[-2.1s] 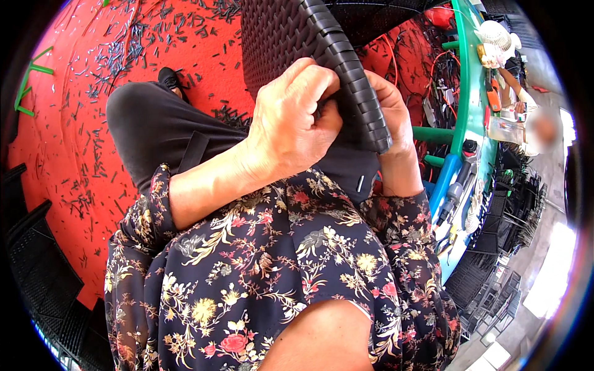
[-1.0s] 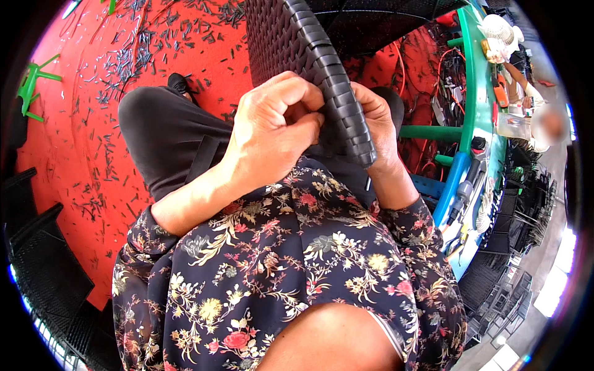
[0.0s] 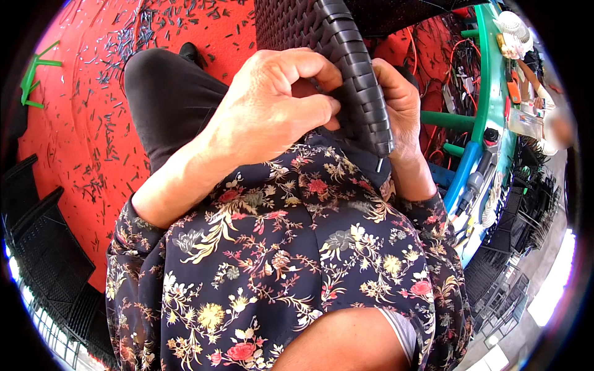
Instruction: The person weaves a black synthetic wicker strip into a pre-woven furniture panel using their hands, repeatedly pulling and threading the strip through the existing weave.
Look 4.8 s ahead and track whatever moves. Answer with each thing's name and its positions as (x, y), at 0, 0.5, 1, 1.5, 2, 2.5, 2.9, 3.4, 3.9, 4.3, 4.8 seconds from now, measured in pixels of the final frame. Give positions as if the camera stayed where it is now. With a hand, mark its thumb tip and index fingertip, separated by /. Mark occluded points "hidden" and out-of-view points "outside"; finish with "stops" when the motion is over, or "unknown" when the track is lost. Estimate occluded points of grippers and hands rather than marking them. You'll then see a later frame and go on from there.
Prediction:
black woven wicker furniture panel: (334, 46) (327, 44) (323, 44) (325, 35) (325, 29) (326, 20) (327, 16) outside outside outside outside
black synthetic wicker strip: (336, 96) (336, 92) (325, 102) (324, 98) (320, 90) (312, 91) (302, 85) (280, 60) (253, 49) (256, 54) (270, 50)
left hand: (327, 103)/(335, 93) (337, 103)/(317, 104) (322, 109)/(298, 111) (325, 110)/(308, 106) (316, 104)/(315, 80) (302, 97)/(309, 80) (287, 94)/(299, 79) (299, 46)/(256, 67) (251, 22)/(237, 61) (251, 37)/(240, 70) (282, 27)/(256, 67)
right hand: (350, 84)/(344, 77) (350, 92)/(341, 82) (339, 103)/(325, 93) (344, 101)/(329, 93) (346, 90)/(333, 80) (329, 81)/(321, 77) (324, 82)/(312, 77) (271, 69)/(264, 61) (245, 64)/(248, 24) (255, 69)/(251, 32) (269, 67)/(267, 26)

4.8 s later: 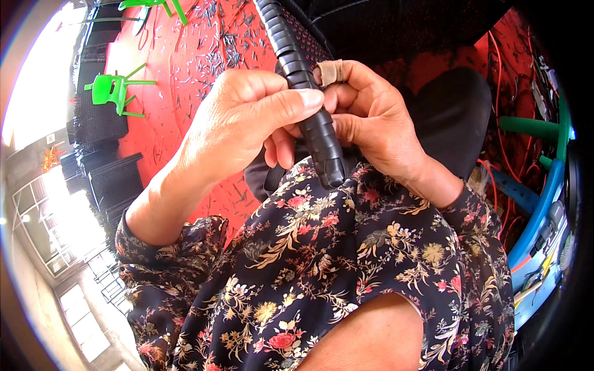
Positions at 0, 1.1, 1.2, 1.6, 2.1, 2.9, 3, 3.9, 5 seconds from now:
black woven wicker furniture panel: (311, 42) (309, 48) (309, 49) (371, 42) (389, 60) (411, 69) (410, 64) (371, 40) (367, 47)
black synthetic wicker strip: (317, 107) hidden hidden (396, 115) (430, 121) (460, 107) (467, 95) (444, 27) (382, 96)
left hand: (316, 91)/(309, 122) (324, 117)/(321, 129) (331, 118)/(325, 129) (390, 124)/(378, 124) (419, 140)/(412, 128) (390, 101)/(389, 101) (382, 101)/(384, 99) (386, 98)/(381, 88) (369, 110)/(365, 109)
right hand: (321, 119)/(314, 81) (300, 102)/(320, 89) (307, 101)/(325, 86) (390, 88)/(382, 72) (426, 111)/(417, 72) (451, 107)/(436, 55) (450, 94)/(432, 44) (388, 5)/outside (374, 24)/outside

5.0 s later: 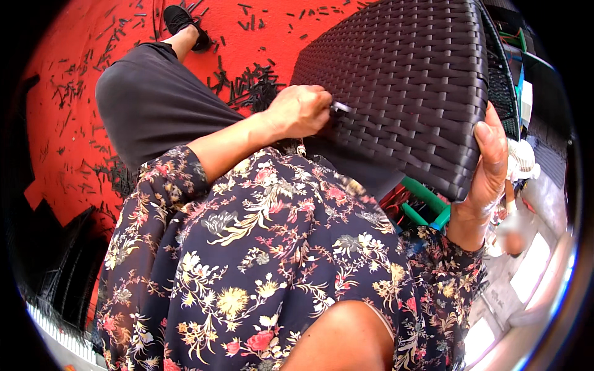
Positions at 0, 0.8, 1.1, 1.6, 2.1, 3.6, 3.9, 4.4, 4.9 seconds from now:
black woven wicker furniture panel: (404, 83) (426, 83) (431, 85) (428, 88) (426, 94) (421, 101) (423, 100) (424, 105) (414, 104)
black synthetic wicker strip: (342, 108) (391, 106) (400, 111) (402, 116) (401, 119) (364, 120) (370, 123) (331, 121) (334, 123)
left hand: (322, 109)/(317, 106) (343, 110)/(343, 105) (351, 114)/(349, 109) (353, 117)/(351, 112) (347, 120)/(341, 115) (325, 123)/(320, 120) (327, 125)/(325, 122) (324, 119)/(320, 122) (296, 118)/(297, 118)
right hand: (482, 120)/(463, 88) (547, 147)/(536, 119) (553, 154)/(543, 132) (550, 152)/(536, 128) (550, 162)/(539, 136) (547, 201)/(545, 179) (546, 209)/(544, 187) (546, 219)/(544, 197) (544, 227)/(543, 205)

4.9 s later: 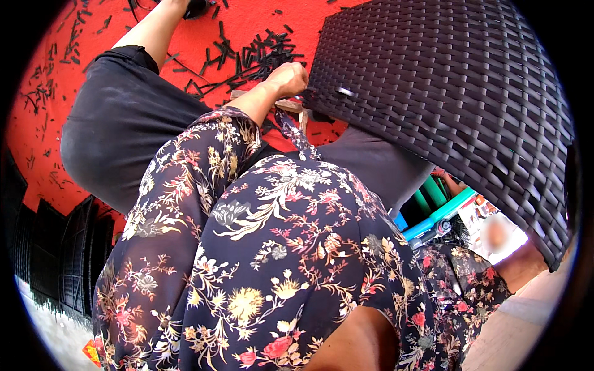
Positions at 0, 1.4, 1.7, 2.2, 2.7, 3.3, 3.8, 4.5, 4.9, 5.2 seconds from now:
black woven wicker furniture panel: (441, 85) (435, 97) (434, 101) (432, 102) (450, 102) (511, 107) (527, 100) (492, 83) (479, 67) (488, 59)
black synthetic wicker strip: (343, 91) (342, 103) (302, 97) (283, 88) (294, 59) hidden hidden hidden hidden hidden
left hand: (301, 84)/(302, 84) (304, 98)/(304, 97) (298, 95)/(289, 94) (271, 85)/(270, 86) (280, 43)/(279, 43) (399, 32)/(402, 29) (461, 182)/(497, 103) (455, 73)/(416, 81) (426, 59)/(404, 61) (440, 84)/(408, 79)
right hand: (547, 239)/(549, 218) (539, 253)/(541, 234) (537, 257)/(538, 238) (541, 252)/(542, 232) (545, 233)/(546, 209) (537, 150)/(522, 114) (497, 114)/(497, 96) (423, 80)/(426, 63) (417, 70)/(408, 52) (462, 69)/(431, 45)

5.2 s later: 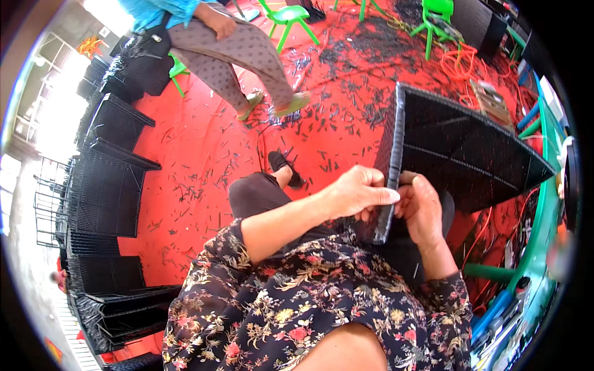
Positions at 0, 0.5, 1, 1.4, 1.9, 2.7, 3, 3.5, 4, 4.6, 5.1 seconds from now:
black woven wicker furniture panel: (427, 153) (434, 148) (361, 155) (377, 159) (400, 198) (407, 123) (387, 107) (473, 133) (470, 127) (458, 133) (460, 130)
left hand: (396, 195)/(381, 204) (395, 198)/(380, 205) (300, 142)/(292, 150) (271, 146)/(280, 160) (297, 127)/(299, 139) (314, 51)/(297, 62) (334, 37)/(316, 44) (466, 150)/(460, 134) (419, 224)/(428, 211) (363, 173)/(361, 168) (355, 182)/(354, 174)
right hand: (418, 175)/(401, 174) (399, 121)/(403, 120) (358, 72)/(360, 62) (475, 94)/(446, 34) (513, 232)/(523, 214) (502, 163)/(504, 170) (470, 176)/(473, 183) (486, 144)/(499, 132) (485, 174)/(490, 157) (502, 183)/(507, 176) (507, 179)/(510, 176)

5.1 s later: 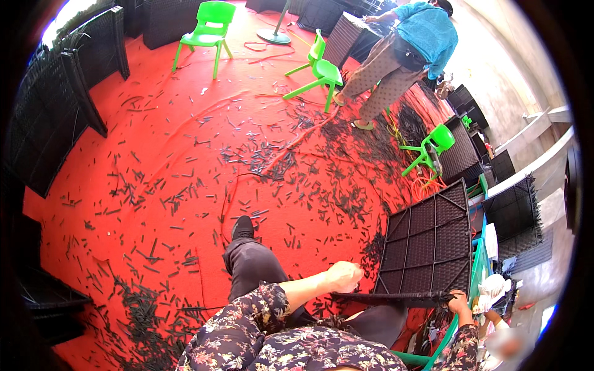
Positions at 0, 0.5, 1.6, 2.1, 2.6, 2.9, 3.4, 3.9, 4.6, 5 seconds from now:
black woven wicker furniture panel: (423, 258) (422, 256) (423, 257) (422, 255) (424, 257) (424, 257) (430, 261) (434, 276) (430, 280) (425, 282)
left hand: (354, 285)/(353, 277) (355, 287)/(354, 280) (352, 284)/(351, 280) (350, 285)/(350, 279) (343, 284)/(342, 280) (333, 284)/(333, 278) (317, 285)/(315, 281) (327, 282)/(326, 274) (345, 294)/(347, 284) (363, 316)/(367, 308)
right hand: (446, 300)/(448, 298) (443, 303)/(448, 299) (444, 300)/(447, 298) (445, 299)/(447, 299) (443, 300)/(445, 298) (439, 303)/(444, 296) (434, 301)/(444, 292) (427, 302)/(437, 296) (414, 292)/(426, 278) (425, 300)/(434, 284)

